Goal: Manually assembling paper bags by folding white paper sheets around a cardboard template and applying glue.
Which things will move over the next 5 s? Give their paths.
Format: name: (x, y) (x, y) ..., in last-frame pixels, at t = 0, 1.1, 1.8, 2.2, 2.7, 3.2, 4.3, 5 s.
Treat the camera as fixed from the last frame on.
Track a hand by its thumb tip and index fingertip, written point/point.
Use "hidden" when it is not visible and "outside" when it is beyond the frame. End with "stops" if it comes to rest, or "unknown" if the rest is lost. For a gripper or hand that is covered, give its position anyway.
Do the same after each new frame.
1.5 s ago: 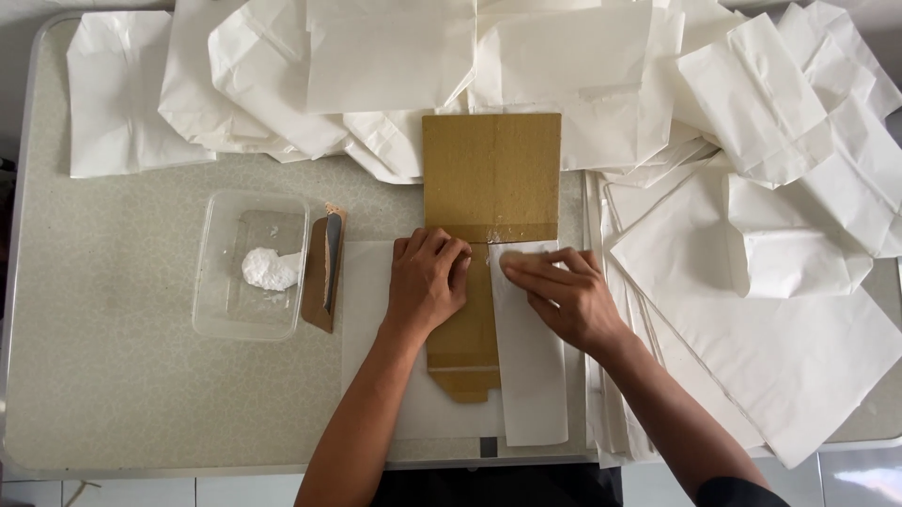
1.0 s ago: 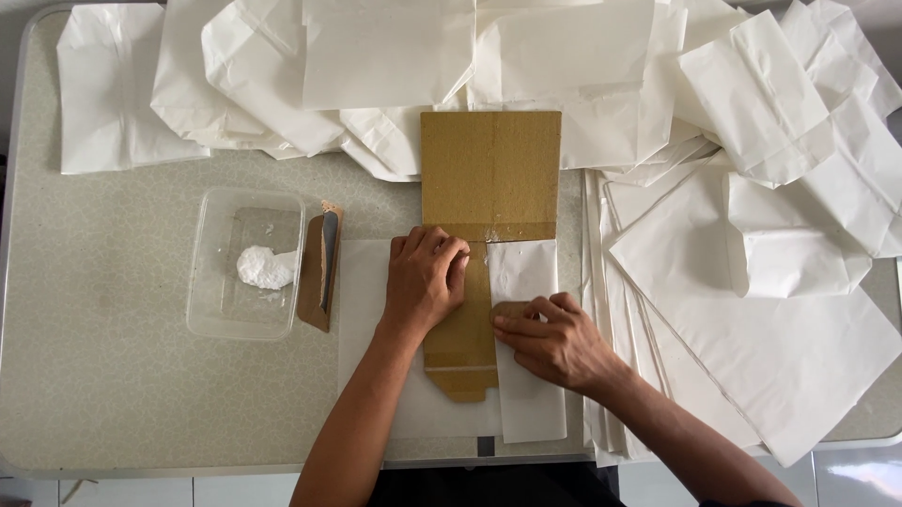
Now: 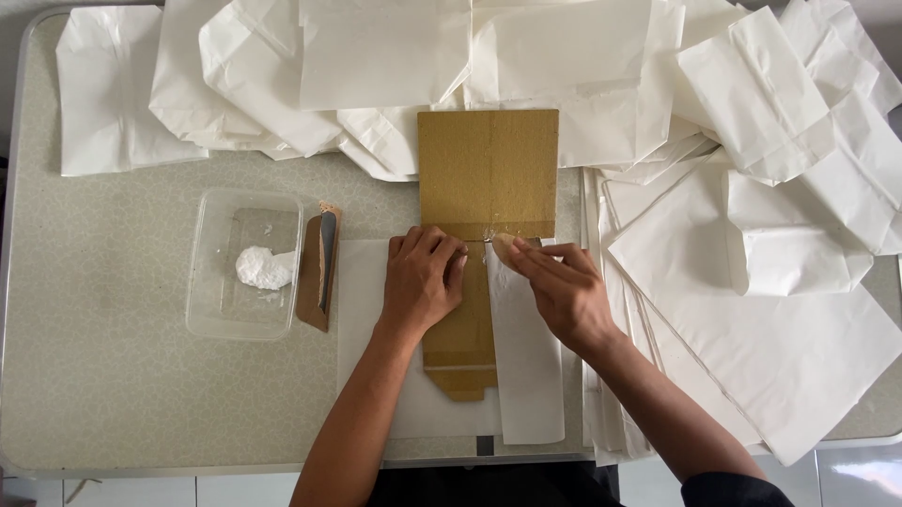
small brown cardboard glue spreader: (505, 249) (513, 328) (507, 340) (522, 315) (513, 302) (523, 248) (247, 264) (525, 197)
right hand: (530, 263)/(507, 250) (539, 361)/(500, 340) (514, 366)/(500, 350) (522, 346)/(507, 334) (506, 335)/(500, 328) (535, 273)/(524, 269) (251, 255)/(250, 256) (576, 184)/(579, 176)

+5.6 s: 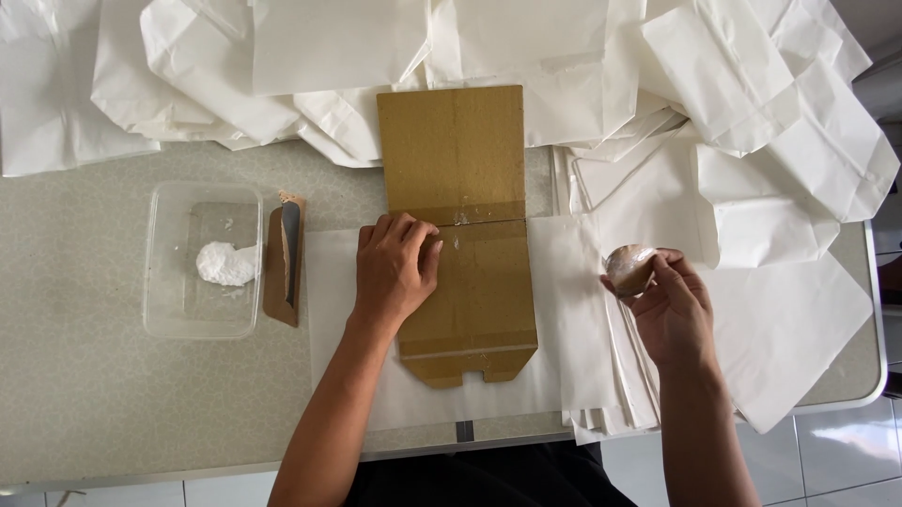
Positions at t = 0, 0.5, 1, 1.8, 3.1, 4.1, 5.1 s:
small brown cardboard glue spreader: (630, 269) (627, 282) (639, 273) (640, 253) (476, 259) (470, 391) (475, 256)
white paper sheet: (567, 317) (572, 306) (574, 266) (580, 257) (487, 344) (478, 354) (478, 354)
left hand: (438, 245)/(434, 237) (588, 327)/(548, 286) (624, 342)/(580, 307) (593, 300)/(582, 306) (449, 272)/(459, 243) (451, 268)/(451, 241) (468, 319)/(440, 231)
right hand: (661, 261)/(656, 258) (655, 270)/(645, 268) (652, 261)/(644, 256) (664, 249)/(659, 248) (488, 293)/(467, 283) (489, 410)/(466, 404) (480, 282)/(463, 266)

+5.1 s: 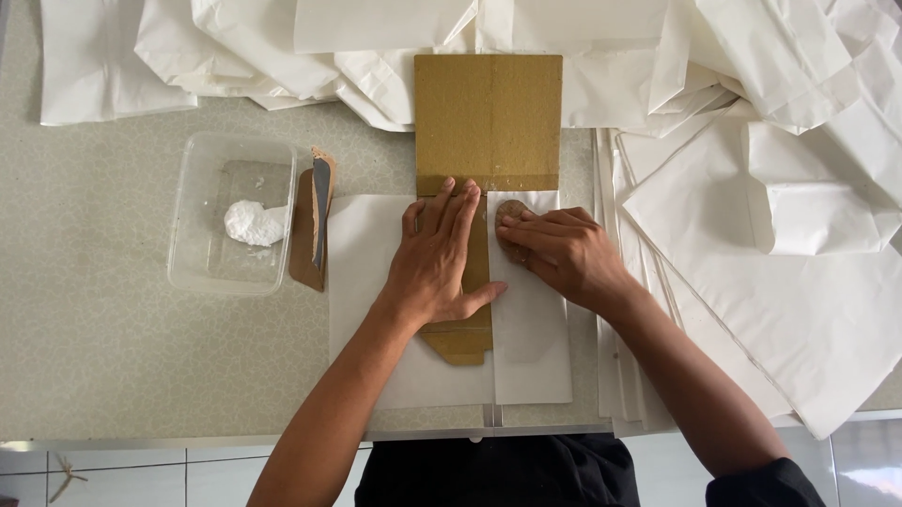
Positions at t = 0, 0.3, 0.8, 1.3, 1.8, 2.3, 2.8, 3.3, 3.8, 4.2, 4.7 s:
small brown cardboard glue spreader: (512, 221) (508, 220) (328, 204) (228, 205) (387, 136) (613, 197) (513, 284) (506, 314) (498, 287) (502, 337) (504, 370)
left hand: (501, 289)/(475, 193) (516, 292)/(475, 189) (509, 294)/(480, 226) (517, 276)/(473, 198) (512, 288)/(473, 191) (508, 286)/(513, 215) (488, 259)/(502, 235) (488, 262)/(501, 233) (479, 255)/(504, 232) stops
right hand: (515, 249)/(499, 231) (525, 248)/(505, 236) (344, 209)/(323, 208) (226, 192)/(222, 198) (418, 131)/(402, 140) (642, 192)/(636, 201) (530, 298)/(524, 298) (511, 330)/(515, 341) (505, 307)/(497, 310) (510, 337)/(498, 352) (506, 396)/(499, 395)

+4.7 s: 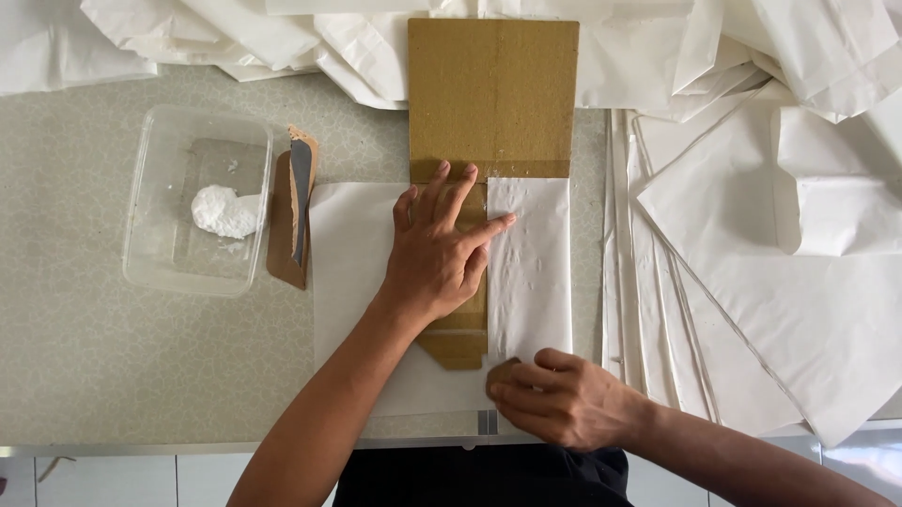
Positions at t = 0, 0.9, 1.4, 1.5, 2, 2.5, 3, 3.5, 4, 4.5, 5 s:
small brown cardboard glue spreader: (503, 376) (524, 324) (521, 353) (517, 372) (504, 339) (496, 356) (498, 411) (504, 333) (521, 296) (502, 211) (496, 192)
left hand: (480, 243)/(511, 219) (493, 241)/(509, 227) (510, 227)/(504, 222) (509, 229)/(504, 223) (500, 235)/(506, 218) (504, 225)/(505, 217) (504, 226)/(504, 218) (505, 230)/(503, 216) (502, 251)/(492, 203) (499, 261)/(482, 181) (505, 257)/(479, 181)
right hand: (505, 405)/(498, 404) (521, 335)/(510, 302) (507, 365)/(504, 355) (504, 380)/(500, 375) (523, 362)/(488, 363) (508, 364)/(485, 368) (539, 438)/(489, 438) (544, 361)/(481, 354) (548, 328)/(511, 294) (516, 247)/(492, 239) (517, 196)/(494, 180)

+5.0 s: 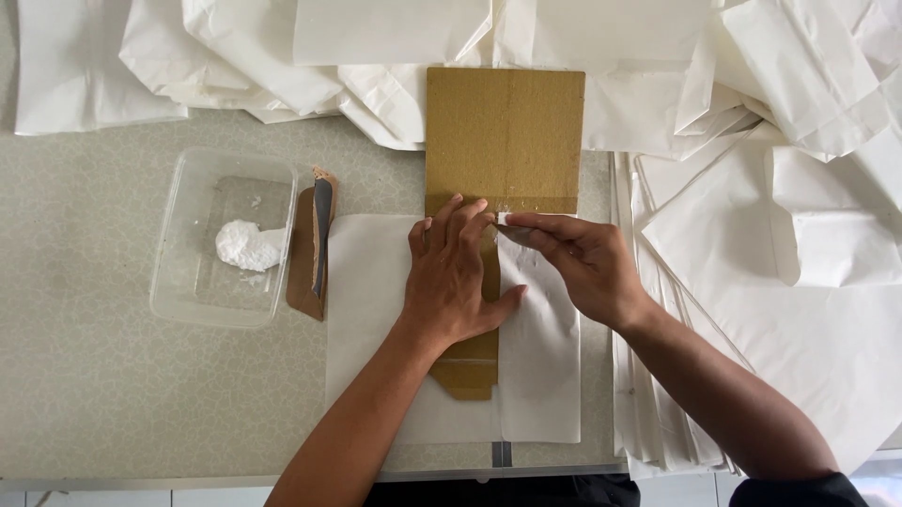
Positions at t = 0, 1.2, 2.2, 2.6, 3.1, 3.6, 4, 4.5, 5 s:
small brown cardboard glue spreader: (510, 231) (515, 272) (534, 360) (503, 426) (527, 416) (545, 441) (548, 405) (533, 450) (526, 416)
left hand: (517, 291)/(492, 220) (464, 254)/(486, 217) (472, 250)/(490, 234) (460, 262)/(489, 224) (509, 275)/(496, 216) (511, 272)/(504, 205) stops
right hand: (530, 235)/(508, 220) (520, 300)/(495, 300) (551, 379)/(538, 377) (513, 457)/(503, 457) (534, 449)/(528, 446) (548, 437)/(543, 418) (547, 429)/(539, 431) (528, 491)/(520, 484) (523, 453)/(509, 443)

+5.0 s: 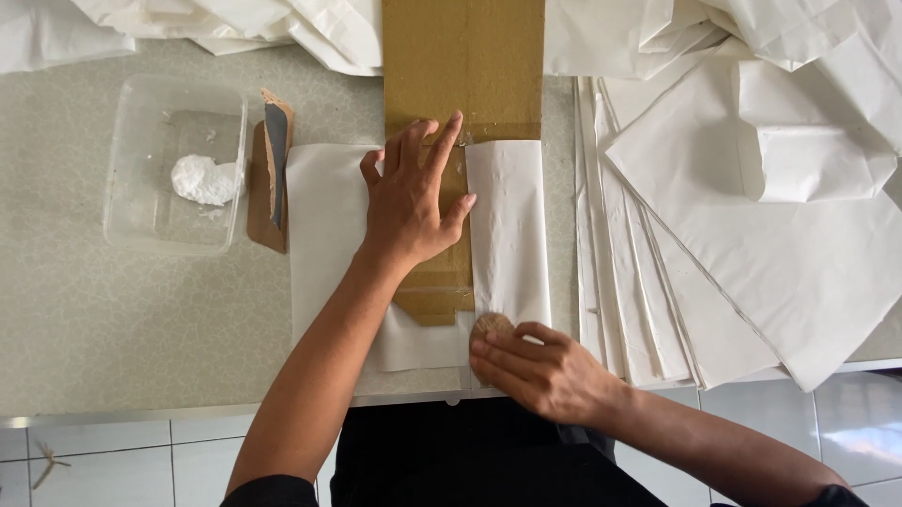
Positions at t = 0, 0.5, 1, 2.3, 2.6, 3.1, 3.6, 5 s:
small brown cardboard glue spreader: (489, 335) (461, 278) (199, 155) (224, 116) stops
white paper sheet: (507, 256) (507, 256) (507, 256) (507, 256) (521, 235) (510, 231) (466, 225) (488, 220)
left hand: (469, 199)/(456, 118) (465, 187)/(459, 120) (462, 180)/(458, 131) (448, 185)/(452, 137) (395, 157)/(393, 99) (372, 182)/(358, 166) (407, 181)/(429, 168) (457, 145)/(456, 141)
right hand: (487, 370)/(471, 359) (479, 288)/(451, 286) (219, 141)/(196, 156) (511, 154)/(508, 117) (518, 153)/(511, 129) (507, 145)/(510, 134) (501, 136)/(503, 129) (510, 125)/(506, 126)

